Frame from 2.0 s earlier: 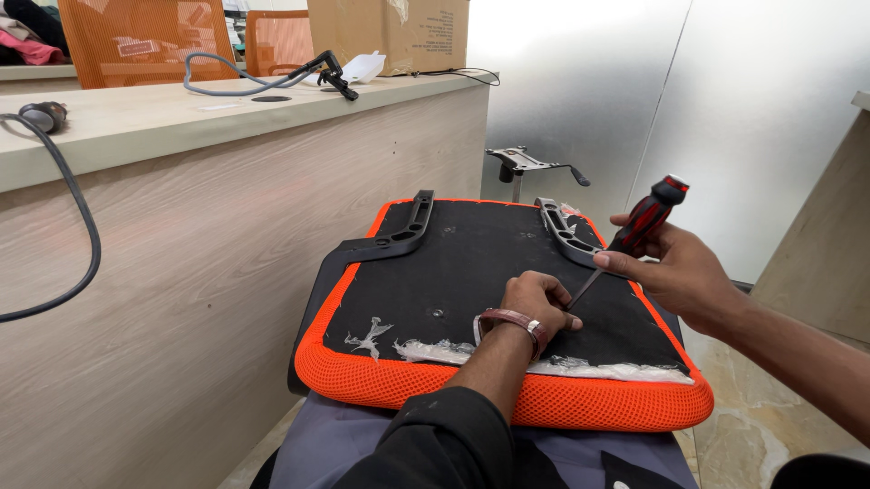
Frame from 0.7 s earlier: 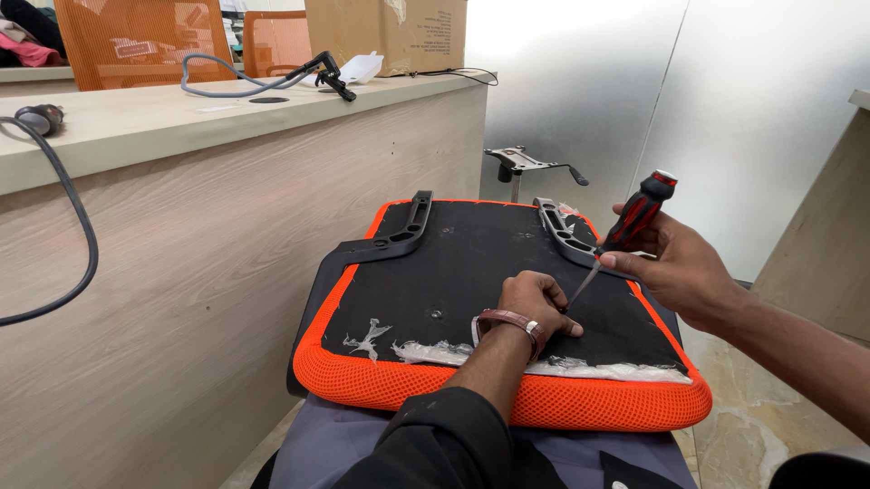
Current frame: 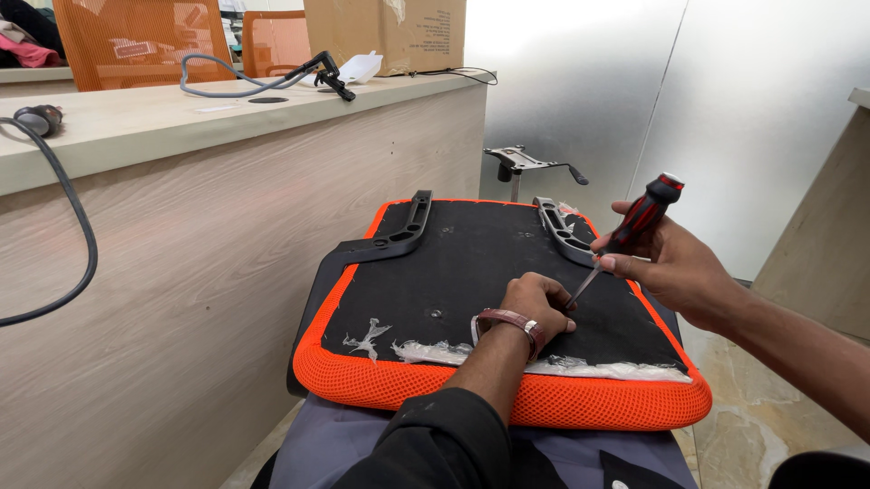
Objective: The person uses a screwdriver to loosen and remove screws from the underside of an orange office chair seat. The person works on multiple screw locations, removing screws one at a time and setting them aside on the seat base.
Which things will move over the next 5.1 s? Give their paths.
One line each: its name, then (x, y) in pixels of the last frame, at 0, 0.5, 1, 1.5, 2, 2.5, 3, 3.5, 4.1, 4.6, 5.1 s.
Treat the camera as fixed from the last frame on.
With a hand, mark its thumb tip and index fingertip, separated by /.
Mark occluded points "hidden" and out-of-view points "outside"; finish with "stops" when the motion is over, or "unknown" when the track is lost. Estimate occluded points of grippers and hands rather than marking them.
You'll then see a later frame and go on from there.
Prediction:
right hand: (603, 262)/(617, 210) (598, 266)/(611, 217) (595, 265)/(614, 223) (599, 263)/(620, 219) (595, 257)/(619, 231) (604, 250)/(634, 217) (606, 253)/(624, 210) (607, 261)/(614, 209) (607, 256)/(611, 224) (613, 249)/(603, 219) (608, 247)/(603, 214)

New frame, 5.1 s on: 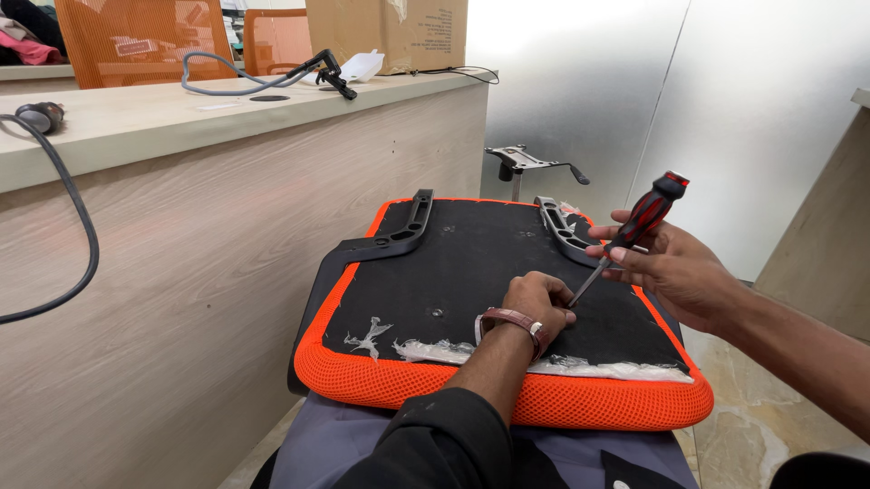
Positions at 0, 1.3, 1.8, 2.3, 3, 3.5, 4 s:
right hand: (610, 246)/(605, 214) (604, 253)/(615, 227) (603, 260)/(615, 231) (604, 261)/(618, 234) (602, 253)/(601, 243) (599, 263)/(606, 258) (603, 262)/(618, 239)

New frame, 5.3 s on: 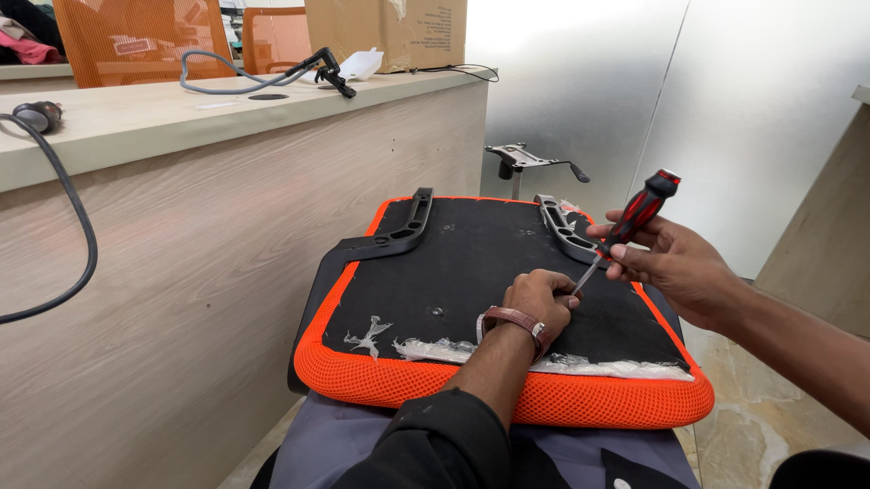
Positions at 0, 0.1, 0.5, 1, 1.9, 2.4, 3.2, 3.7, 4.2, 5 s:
right hand: (616, 246)/(605, 221) (615, 247)/(608, 223) (612, 252)/(608, 217) (607, 256)/(600, 227) (603, 258)/(612, 241) (601, 259)/(607, 255) (610, 251)/(604, 223) (603, 256)/(601, 227) (601, 256)/(601, 218) (596, 265)/(603, 253)

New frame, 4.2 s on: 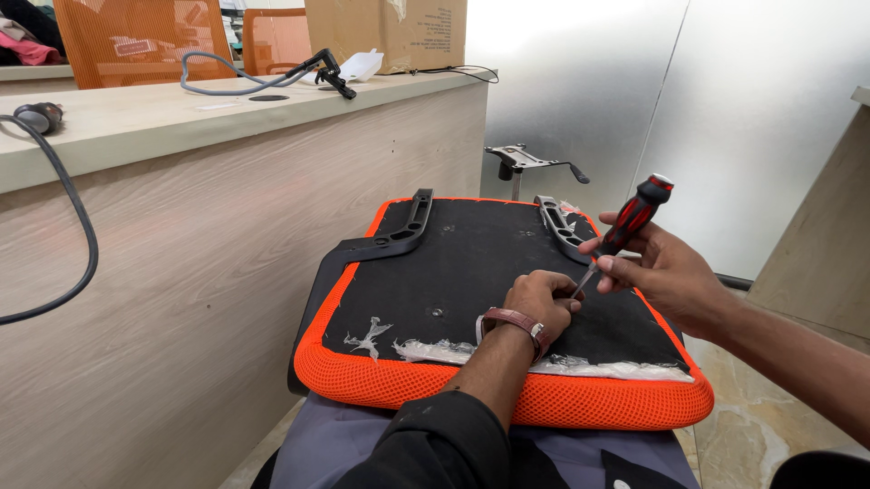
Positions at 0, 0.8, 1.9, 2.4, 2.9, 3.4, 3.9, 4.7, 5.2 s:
right hand: (601, 257)/(601, 219) (595, 265)/(603, 254) (599, 260)/(599, 239) (599, 262)/(599, 242) (603, 261)/(597, 241) (598, 261)/(597, 222) (597, 264)/(593, 232) (593, 267)/(604, 259) (591, 269)/(592, 250)

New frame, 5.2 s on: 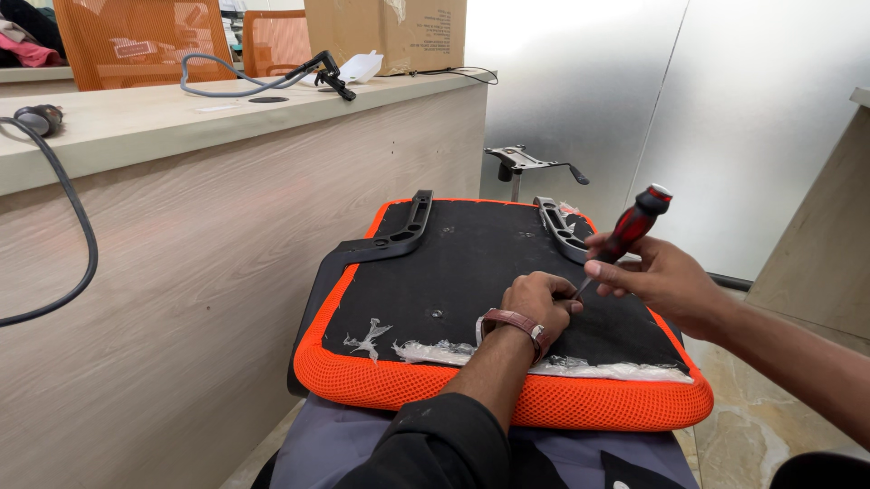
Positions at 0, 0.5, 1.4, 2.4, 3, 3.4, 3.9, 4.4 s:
right hand: (590, 269)/(591, 250) (591, 268)/(593, 244) (596, 274)/(598, 256) (597, 268)/(602, 261) (635, 275)/(610, 244) (640, 273)/(633, 261) (636, 273)/(629, 264) (596, 268)/(593, 250)

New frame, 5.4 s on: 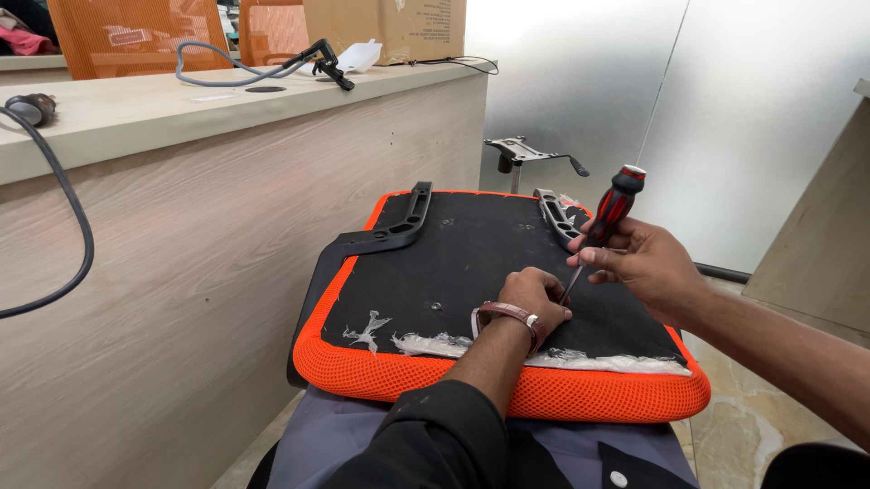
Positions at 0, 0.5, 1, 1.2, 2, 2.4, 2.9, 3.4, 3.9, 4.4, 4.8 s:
red and black screwdriver: (605, 221) (608, 221) (604, 221) (582, 197) (472, 207) (482, 208) (475, 207) (465, 206) stops
left hand: (569, 316)/(567, 307) (569, 315)/(568, 306) (561, 318)/(567, 307) (542, 312)/(548, 300) (437, 302)/(456, 296) (446, 298)/(453, 285) (449, 289)/(451, 283) (446, 291)/(446, 284) (432, 290)/(449, 275) (453, 285)/(455, 277) (456, 288)/(452, 281)
right hand: (587, 253)/(583, 230) (588, 248)/(587, 232) (586, 249)/(584, 229) (566, 231)/(565, 213) (451, 228)/(459, 211) (462, 227)/(468, 209) (460, 231)/(462, 208) (455, 229)/(448, 216) (447, 235)/(447, 229) (455, 230)/(458, 222) (458, 234)/(451, 222)

